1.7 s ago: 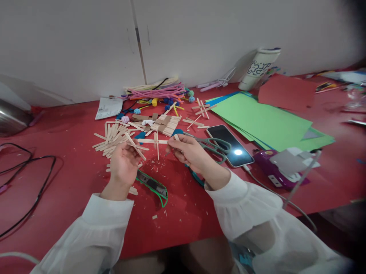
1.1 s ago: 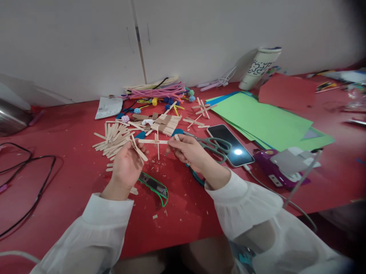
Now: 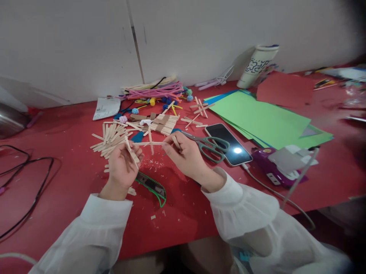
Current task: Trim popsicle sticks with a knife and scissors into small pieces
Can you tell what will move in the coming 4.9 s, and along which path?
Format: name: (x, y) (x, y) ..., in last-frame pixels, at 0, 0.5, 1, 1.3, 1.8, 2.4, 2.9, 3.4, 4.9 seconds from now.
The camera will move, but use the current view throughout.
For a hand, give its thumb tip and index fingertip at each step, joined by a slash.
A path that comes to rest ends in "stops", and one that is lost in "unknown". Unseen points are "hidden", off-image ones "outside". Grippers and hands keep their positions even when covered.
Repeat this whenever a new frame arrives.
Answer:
interlocked popsicle stick cross: (151, 143) (153, 143) (156, 140) (157, 140) (149, 143) (157, 149) (158, 150) (154, 148) (159, 148)
notched popsicle stick: (132, 152) (131, 152) (135, 150) (140, 150) (137, 151) (145, 155) (146, 155) (144, 152) (146, 151)
notched popsicle stick: (134, 155) (134, 154) (138, 153) (145, 154) (140, 153) (157, 172) (159, 175) (155, 171) (185, 127)
short popsicle stick piece: (176, 142) (177, 138) (179, 136) (179, 136) (177, 141) (177, 140) (178, 140) (166, 165) (187, 135)
left hand: (128, 144)/(129, 147) (127, 143)/(129, 146) (127, 141)/(132, 143) (130, 141)/(137, 141) (130, 143)/(136, 140) (138, 147)/(143, 145) (139, 147)/(149, 143) (136, 146)/(145, 137) (141, 145)/(147, 141)
right hand: (165, 145)/(170, 149) (165, 140)/(170, 147) (168, 138)/(173, 144) (167, 137)/(174, 142) (161, 145)/(166, 148) (162, 145)/(162, 147) (163, 144)/(166, 148) (164, 181)/(165, 179) (166, 137)/(168, 133)

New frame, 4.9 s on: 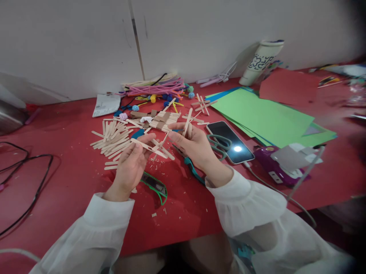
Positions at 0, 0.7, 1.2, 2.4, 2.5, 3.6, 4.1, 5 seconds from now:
interlocked popsicle stick cross: (161, 145) (160, 147) (152, 153) (148, 159) (148, 158) (146, 148) stops
notched popsicle stick: (148, 148) (147, 148) (140, 152) (138, 157) (138, 157) (136, 149) stops
notched popsicle stick: (188, 123) (183, 125) (171, 142) (172, 142) (171, 142) (173, 141) (173, 138) (170, 141)
short popsicle stick piece: (190, 132) (186, 134) (176, 144) (178, 145) (177, 145) (179, 146) (180, 154) (177, 157)
left hand: (142, 142)/(149, 138) (138, 140)/(150, 134) (129, 142)/(140, 139) (130, 144)/(143, 145) (131, 143)/(144, 144) (128, 140)/(138, 133) (128, 139)/(137, 132) (128, 141)/(137, 136)
right hand: (169, 133)/(170, 130) (169, 137)/(166, 137) (161, 156)/(160, 154) (161, 154)/(164, 156) (161, 154)/(163, 157) (177, 150)/(154, 145) (173, 141)/(157, 143) (170, 143)/(157, 147)

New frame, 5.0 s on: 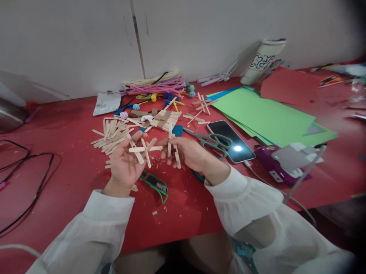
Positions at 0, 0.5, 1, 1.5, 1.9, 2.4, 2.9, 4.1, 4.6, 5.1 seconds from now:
interlocked popsicle stick cross: (146, 149) (147, 149) (148, 146) (151, 149) (149, 152) (153, 149) (155, 148) (158, 138) (159, 137) (159, 134)
notched popsicle stick: (170, 140) (170, 141) (172, 138) (164, 137) (162, 141) (162, 141) (162, 139) (170, 139) hidden hidden
short popsicle stick piece: (177, 155) (176, 155) (178, 152) (171, 144) (169, 147) (169, 147) (169, 145) (174, 140) hidden hidden
left hand: (129, 140)/(137, 134) (127, 140)/(136, 134) (128, 139)/(137, 129) (131, 139)/(141, 127) (132, 140)/(140, 130) (135, 139)/(145, 130) (137, 139)/(147, 128) (135, 138)/(143, 139) (147, 145)/(159, 150) (154, 145)/(161, 145)
right hand: (170, 142)/(157, 145) (169, 143)/(154, 145) (171, 139)/(161, 140) (158, 151)/(156, 148) (157, 157)/(154, 153) (156, 157)/(158, 157) (157, 154)/(158, 156) (162, 143)/(171, 150) (162, 143)/(173, 147) (165, 139)/(170, 147)

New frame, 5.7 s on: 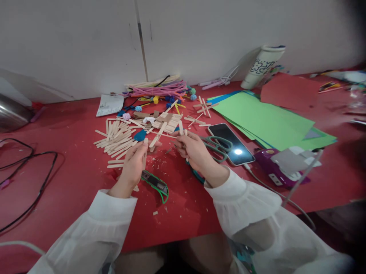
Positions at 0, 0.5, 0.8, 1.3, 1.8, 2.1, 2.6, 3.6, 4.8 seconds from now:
interlocked popsicle stick cross: (160, 134) (160, 143) (157, 144) (159, 143) (206, 109) (208, 111) (193, 121) stops
notched popsicle stick: hidden hidden hidden hidden (139, 150) (149, 150) (160, 145) (151, 144) (138, 140)
notched popsicle stick: (181, 129) (176, 134) (172, 137) (171, 137) hidden hidden hidden hidden hidden
short popsicle stick piece: (186, 133) (181, 138) (178, 141) (177, 142) hidden hidden hidden hidden hidden
left hand: (148, 141)/(157, 144) (148, 142)/(157, 144) (148, 142)/(157, 144) (149, 140)/(156, 141) (142, 138)/(147, 139) (148, 142)/(146, 136) (153, 143)/(146, 143) (154, 144)/(149, 148) (140, 144)/(136, 142)
right hand: (175, 135)/(174, 137) (165, 142)/(168, 145) (163, 145)/(170, 151) (166, 147)/(172, 152) (199, 122)/(205, 126) (210, 122)/(215, 125) (199, 117)/(198, 122) (160, 151)/(160, 141) (167, 140)/(169, 148)

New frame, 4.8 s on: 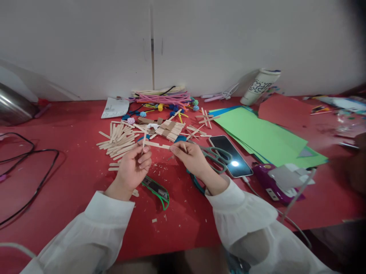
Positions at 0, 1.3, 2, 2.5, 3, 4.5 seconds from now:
notched popsicle stick: (144, 145) (154, 148) (153, 146) (153, 146) (154, 146) (153, 156)
left hand: (145, 149)/(141, 146) (155, 150)/(153, 151) (156, 153)/(154, 154) (155, 154)/(152, 154) (158, 152)/(154, 153) (156, 150)/(153, 156)
right hand: (171, 147)/(172, 155) (183, 141)/(176, 144) (164, 154)/(166, 160) (163, 155)/(169, 164) (167, 155)/(168, 161) (192, 135)/(189, 139)

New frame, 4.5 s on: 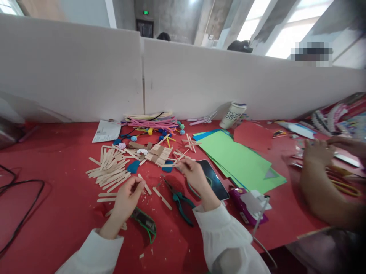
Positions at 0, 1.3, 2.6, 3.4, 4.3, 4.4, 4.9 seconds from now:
green utility knife: (145, 221) (145, 221) (132, 211) (148, 213) (161, 206) (163, 206) (158, 196)
left hand: (146, 183)/(143, 187) (156, 223)/(153, 197) (108, 201)/(106, 200) (101, 199)/(101, 202) (134, 226)/(133, 231) (131, 225)/(130, 231) (113, 197)/(111, 199)
right hand: (179, 165)/(176, 166) (181, 206)/(178, 188) (131, 226)/(138, 207) (155, 222)/(154, 210) (165, 216)/(164, 203) (166, 216)/(165, 204) (162, 203)/(163, 192)

